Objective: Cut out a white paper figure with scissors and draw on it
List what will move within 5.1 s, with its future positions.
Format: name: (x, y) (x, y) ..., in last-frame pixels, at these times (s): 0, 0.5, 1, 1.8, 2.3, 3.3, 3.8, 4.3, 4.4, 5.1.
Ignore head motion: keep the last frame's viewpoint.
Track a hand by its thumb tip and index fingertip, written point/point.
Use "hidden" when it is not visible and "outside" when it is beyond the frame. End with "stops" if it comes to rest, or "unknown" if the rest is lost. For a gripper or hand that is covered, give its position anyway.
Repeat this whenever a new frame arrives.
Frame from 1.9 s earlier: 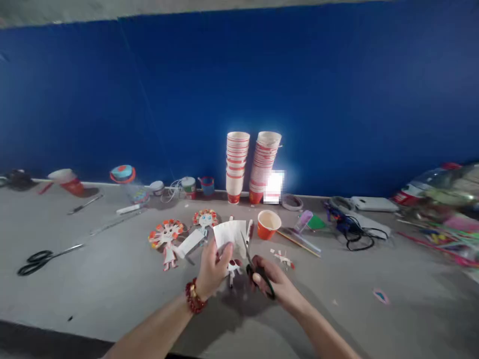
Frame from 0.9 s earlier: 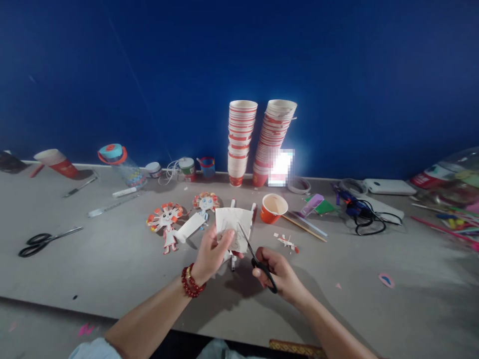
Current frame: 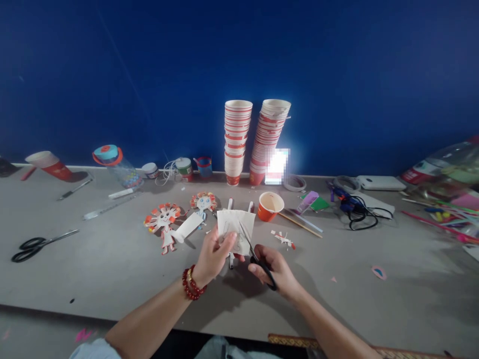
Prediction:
white paper piece with drawn figure: (236, 229) (238, 231) (237, 231) (237, 232) (237, 232) (237, 232) (238, 231) (237, 232) (237, 232) (241, 239)
left hand: (238, 232)/(239, 231) (238, 234)/(239, 232) (239, 234)/(240, 230) (239, 236)/(241, 233) (239, 237)/(242, 235) (240, 237)/(244, 232) (240, 237)/(244, 233) (241, 236)/(245, 236) (241, 236)/(246, 239) (244, 241)/(246, 244)
right hand: (248, 265)/(262, 265) (250, 266)/(261, 266) (249, 266)/(263, 265) (252, 267)/(260, 266) (251, 266)/(255, 267) (248, 262)/(251, 264) (250, 264)/(251, 264) (251, 264)/(253, 266) (251, 264)/(255, 267) (255, 268)/(265, 264)

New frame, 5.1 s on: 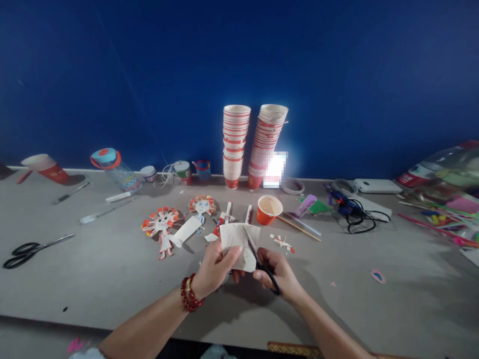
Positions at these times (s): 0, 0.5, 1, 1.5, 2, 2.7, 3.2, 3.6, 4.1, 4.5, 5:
white paper piece with drawn figure: (239, 243) (241, 245) (241, 247) (240, 247) (239, 248) (237, 250) (239, 251) (240, 251) (241, 254) stops
left hand: (243, 245)/(245, 249) (244, 248)/(245, 250) (243, 248)/(243, 252) (242, 249)/(242, 258) (240, 251)/(241, 258) (239, 252)/(239, 260) (241, 254)/(240, 265) (243, 254)/(242, 266) (244, 256)/(241, 266) (244, 255)/(242, 266) (247, 254)/(247, 267)
right hand: (254, 273)/(264, 269) (257, 274)/(266, 269) (259, 274)/(269, 270) (260, 277)/(273, 271) (262, 278)/(275, 271) (260, 280)/(276, 271) (260, 281)/(273, 271) (260, 279)/(272, 271) (258, 282)/(273, 271) (259, 282)/(272, 271) (263, 280)/(257, 272)

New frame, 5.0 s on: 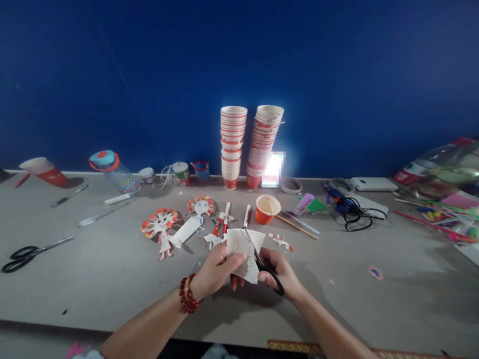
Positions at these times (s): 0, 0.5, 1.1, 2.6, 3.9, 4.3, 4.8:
white paper piece with drawn figure: (243, 251) (244, 251) (245, 251) (244, 256) (247, 258) (245, 258) (242, 276)
black-handled scissors: (262, 265) (263, 266) (263, 265) (262, 267) (261, 267) (261, 259) (271, 250)
left hand: (246, 253)/(246, 266) (248, 254)/(254, 270) (247, 254)/(252, 272) (237, 243)/(241, 243) (240, 246)/(243, 246) (239, 244)/(243, 242) (252, 265)/(249, 265)
right hand: (261, 278)/(256, 270) (266, 281)/(250, 273) (264, 277)/(256, 272) (256, 276)/(251, 278) (245, 278)/(261, 272) (248, 267)/(266, 268) (254, 261)/(263, 251)

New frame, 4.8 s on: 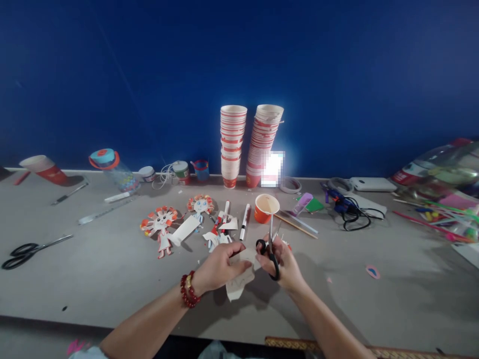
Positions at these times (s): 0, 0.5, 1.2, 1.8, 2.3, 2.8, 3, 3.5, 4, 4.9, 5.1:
white paper piece with drawn figure: (241, 273) (243, 243) (225, 230) (226, 227) (227, 227) (227, 226) (227, 227) (228, 229) (228, 230) (229, 234) (229, 235)
black-handled scissors: (269, 248) (283, 247) (251, 264) stops
left hand: (251, 263)/(248, 263) (252, 255)/(257, 245) (232, 240)/(236, 243) (233, 239)/(235, 237) (233, 238)/(236, 237) (233, 238)/(237, 240) (232, 238)/(237, 239) (235, 239)/(238, 239) (235, 240)/(238, 239) (236, 243)/(241, 240) (237, 243)/(242, 240)
right hand: (253, 259)/(262, 249) (264, 246)/(274, 241) (246, 274)/(255, 271) (246, 274)/(258, 271) (246, 274)/(260, 271) (245, 275)/(261, 271) (245, 274)/(262, 271) (248, 276)/(260, 272) (248, 277)/(259, 272) (252, 278)/(252, 276) (252, 277)/(252, 275)

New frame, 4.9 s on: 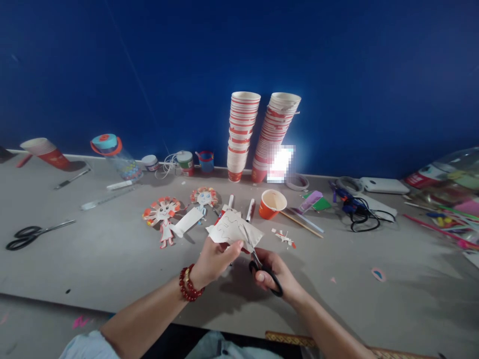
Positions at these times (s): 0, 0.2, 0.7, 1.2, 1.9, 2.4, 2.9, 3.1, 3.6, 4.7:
left hand: (242, 239)/(246, 236) (243, 239)/(247, 235) (242, 239)/(246, 233) (243, 239)/(248, 238) (244, 239)/(247, 245) (243, 239)/(243, 247) (242, 238)/(243, 247) (243, 238)/(242, 247) (239, 234)/(242, 239) (241, 236)/(242, 242)
right hand: (257, 275)/(255, 272) (257, 275)/(256, 271) (258, 273)/(257, 270) (257, 272)/(257, 269) (256, 270)/(254, 266) (253, 268)/(255, 266) (252, 267)/(257, 267) (252, 266)/(259, 267) (250, 267)/(260, 267) (255, 267)/(261, 268)

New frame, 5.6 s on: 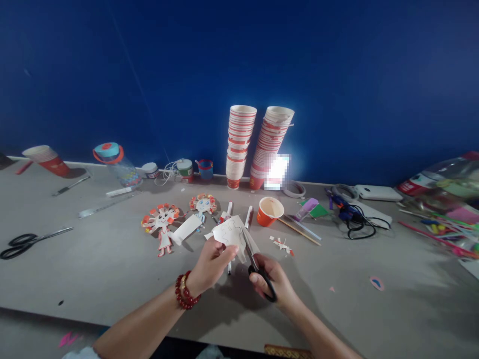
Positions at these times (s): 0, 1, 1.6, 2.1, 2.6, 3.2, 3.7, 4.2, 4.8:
white paper piece with drawn figure: (233, 234) (233, 235) (234, 235) (235, 235) (237, 241) (242, 252) (247, 255) (244, 246) (245, 255)
black-handled scissors: (254, 265) (254, 266) (254, 265) (253, 265) (255, 263) (272, 253) stops
left hand: (238, 244)/(236, 254) (238, 245)/(236, 253) (240, 243)/(235, 255) (242, 244)/(243, 251) (242, 250)/(236, 259) (240, 261)/(246, 263) (240, 252)/(239, 253) (243, 249)/(241, 253) (244, 253)/(245, 255)
right hand: (251, 275)/(260, 276) (250, 275)/(258, 277) (250, 274)/(254, 277) (249, 273)/(255, 277) (251, 272)/(249, 269) (261, 255)/(263, 256) (260, 260)/(265, 250) (261, 257)/(269, 248) (259, 261)/(266, 252)

